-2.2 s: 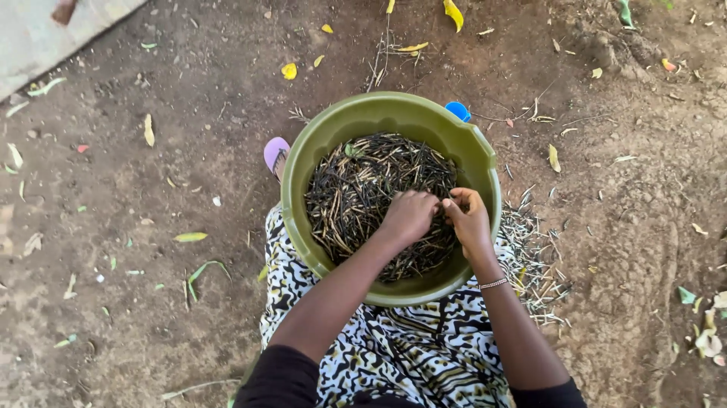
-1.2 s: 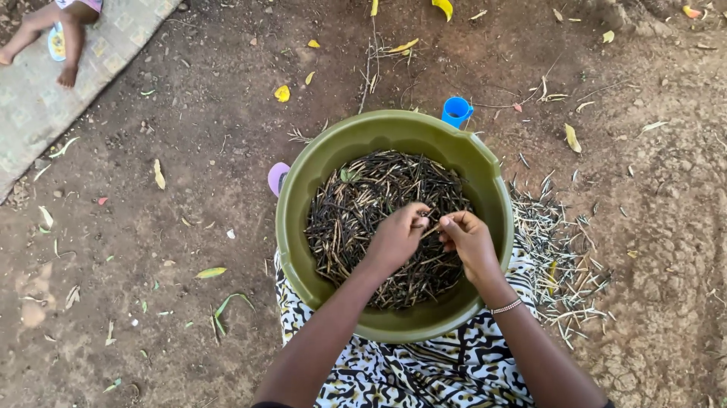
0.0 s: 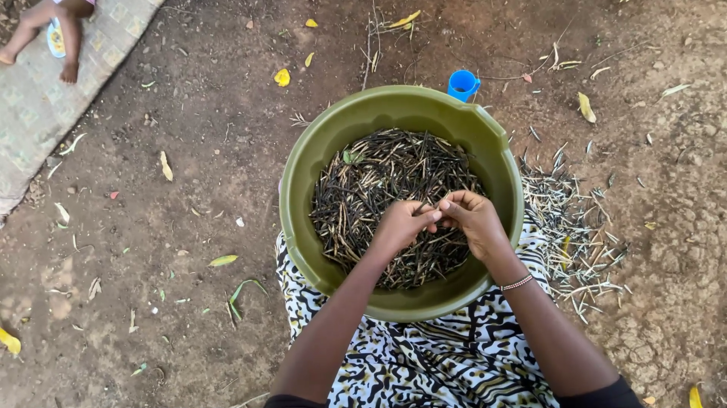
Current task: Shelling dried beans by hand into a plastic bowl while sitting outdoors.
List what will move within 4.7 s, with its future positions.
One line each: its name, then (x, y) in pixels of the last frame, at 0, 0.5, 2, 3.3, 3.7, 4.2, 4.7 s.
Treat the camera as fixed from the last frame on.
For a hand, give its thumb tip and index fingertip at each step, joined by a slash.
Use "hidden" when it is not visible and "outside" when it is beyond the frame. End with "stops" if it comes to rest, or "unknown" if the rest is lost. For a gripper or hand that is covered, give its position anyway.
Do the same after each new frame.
left hand: (438, 217)/(437, 221) (435, 216)/(429, 222) (437, 211)/(436, 203) (431, 218)/(430, 190) (441, 214)/(439, 201) (432, 210)/(441, 204) (426, 203)/(431, 186)
right hand: (440, 201)/(442, 200) (437, 204)/(440, 204) (448, 202)/(448, 191) (438, 206)/(434, 208) (441, 206)/(444, 209) (447, 196)/(450, 199) (551, 158)/(541, 160)

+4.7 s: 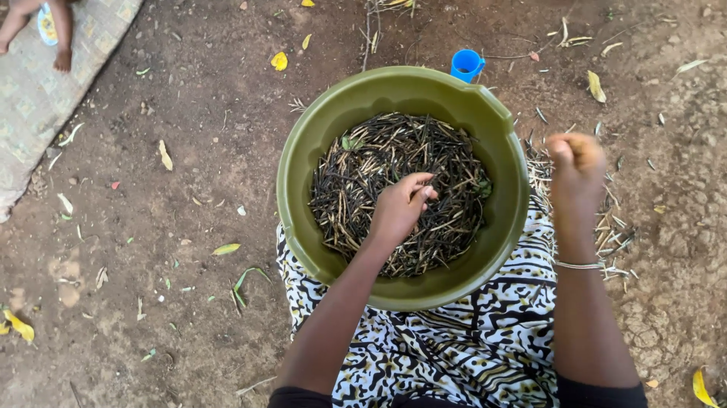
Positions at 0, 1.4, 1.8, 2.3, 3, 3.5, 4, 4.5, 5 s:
dried bean pod: hidden (443, 198) (439, 196) (432, 191) (434, 187) (432, 177) (436, 174) (475, 175) hidden
left hand: (426, 191)/(431, 174) (441, 200)/(443, 203) (433, 196)/(438, 207) (423, 185)/(427, 200) (424, 179)/(422, 200) (420, 177)/(420, 186) (416, 185)/(429, 171) (437, 196)/(429, 201) (423, 202)/(417, 198)
right hand: (557, 142)/(546, 144) (448, 184)/(448, 194) (440, 189)/(441, 192) (439, 192)/(438, 192) (450, 186)/(445, 195) (439, 191)/(440, 184) (448, 187)/(440, 179) (466, 173)/(468, 180) (607, 153)/(630, 140)

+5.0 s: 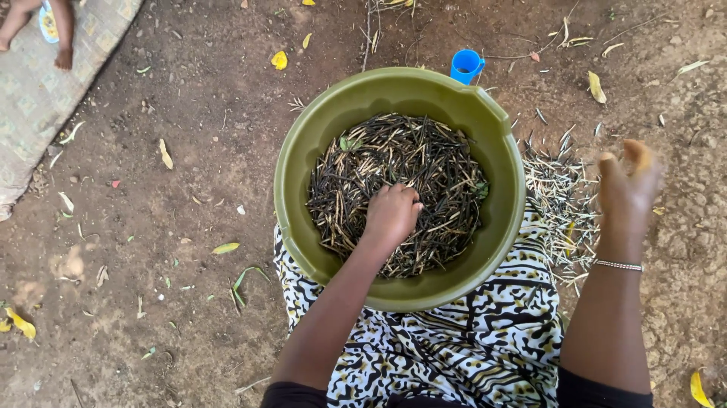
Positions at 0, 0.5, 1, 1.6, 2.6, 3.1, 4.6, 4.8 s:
small bunch of dark bean pods: hidden hidden (436, 173) (424, 186) (448, 202) (444, 201) (442, 199) (437, 199)
left hand: (420, 203)/(414, 200) (437, 153)/(441, 124) (434, 188)/(434, 174) (414, 189)/(419, 178) (442, 221)/(446, 198) (437, 207)/(441, 203) (445, 201)/(442, 193) (437, 202)/(437, 203)
right hand: (602, 157)/(625, 144) (528, 162)/(529, 153) (538, 152)/(532, 144) (433, 199)/(434, 189) (449, 185)/(458, 197) (446, 192)/(445, 193) (445, 189)/(447, 191) (441, 191)/(435, 190)

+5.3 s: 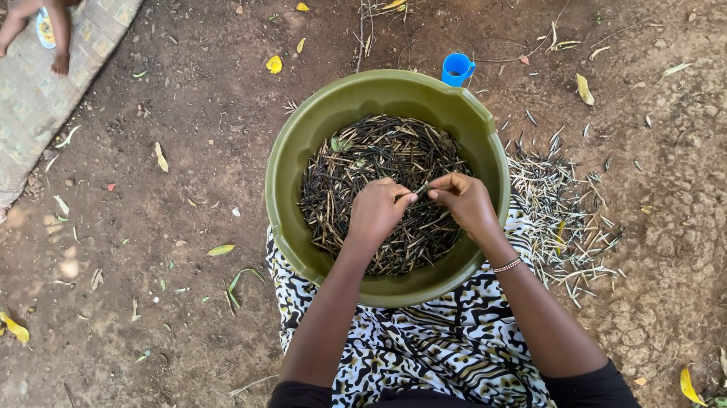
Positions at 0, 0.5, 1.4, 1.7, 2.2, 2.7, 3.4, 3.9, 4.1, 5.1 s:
small bunch of dark bean pods: (421, 189) (422, 181) (418, 176) (423, 195) (492, 161) hidden hidden hidden hidden hidden
handful of dried bean pods: hidden hidden hidden hidden hidden hidden hidden (416, 193) (418, 199) (391, 191)
left hand: (412, 196)/(412, 201) (408, 186)/(414, 179) (405, 181)/(412, 192) (420, 193)/(419, 220) (417, 187)/(425, 183) (415, 212)/(419, 202) (407, 204)/(402, 208) (407, 197)/(422, 184) (420, 202)/(427, 196) (396, 176)/(402, 205)
right hand: (429, 193)/(430, 183) (434, 181)/(438, 175) (449, 173)/(444, 166) (418, 193)/(410, 183) (507, 152)/(505, 156) (532, 148)/(522, 144) (451, 208)/(434, 198) (431, 197)/(426, 193) (428, 195)/(423, 190) (446, 177)/(439, 176)

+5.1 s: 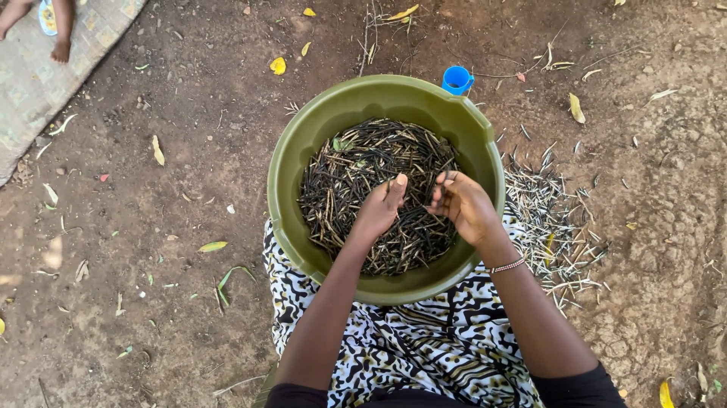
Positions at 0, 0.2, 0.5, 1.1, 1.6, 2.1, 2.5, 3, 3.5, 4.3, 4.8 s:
handful of dried bean pods: (393, 189) (393, 188) (403, 196) (402, 201) (407, 195) (410, 197) (408, 197) (404, 198) (413, 209) (402, 202) (402, 203)
left hand: (399, 175)/(402, 203) (403, 176)/(409, 200) (411, 187)/(417, 187) (409, 193)/(410, 195) (419, 196)/(415, 193) (419, 196)/(416, 190) (419, 196)/(416, 187) (406, 193)/(414, 203) (431, 208)/(428, 204) (400, 191)/(415, 191) (399, 189)/(410, 188)
right hand: (446, 179)/(439, 178) (439, 181)/(427, 182) (419, 196)/(408, 203) (414, 200)/(409, 211) (416, 201)/(410, 202) (419, 197)/(414, 193) (426, 199)/(418, 200) (439, 193)/(434, 189) (438, 187)/(439, 184) (441, 184)/(436, 189) (431, 193)/(427, 195)

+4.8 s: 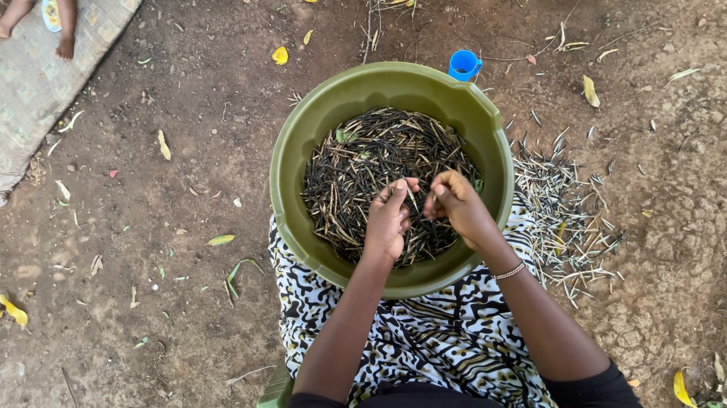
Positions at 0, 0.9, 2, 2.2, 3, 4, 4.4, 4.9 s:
left hand: (403, 181)/(415, 181) (404, 181)/(416, 179) (393, 178)/(422, 175) (391, 177)/(419, 171) (412, 184)/(418, 179) (412, 185)/(410, 181) (413, 187)/(411, 177) (421, 191)/(422, 176)
right hand: (437, 185)/(432, 186) (427, 199)/(416, 189) (533, 157)/(544, 138) (453, 176)/(450, 170) (420, 200)/(415, 207) (423, 196)/(416, 201) (424, 192)/(416, 199) (432, 190)/(426, 198)

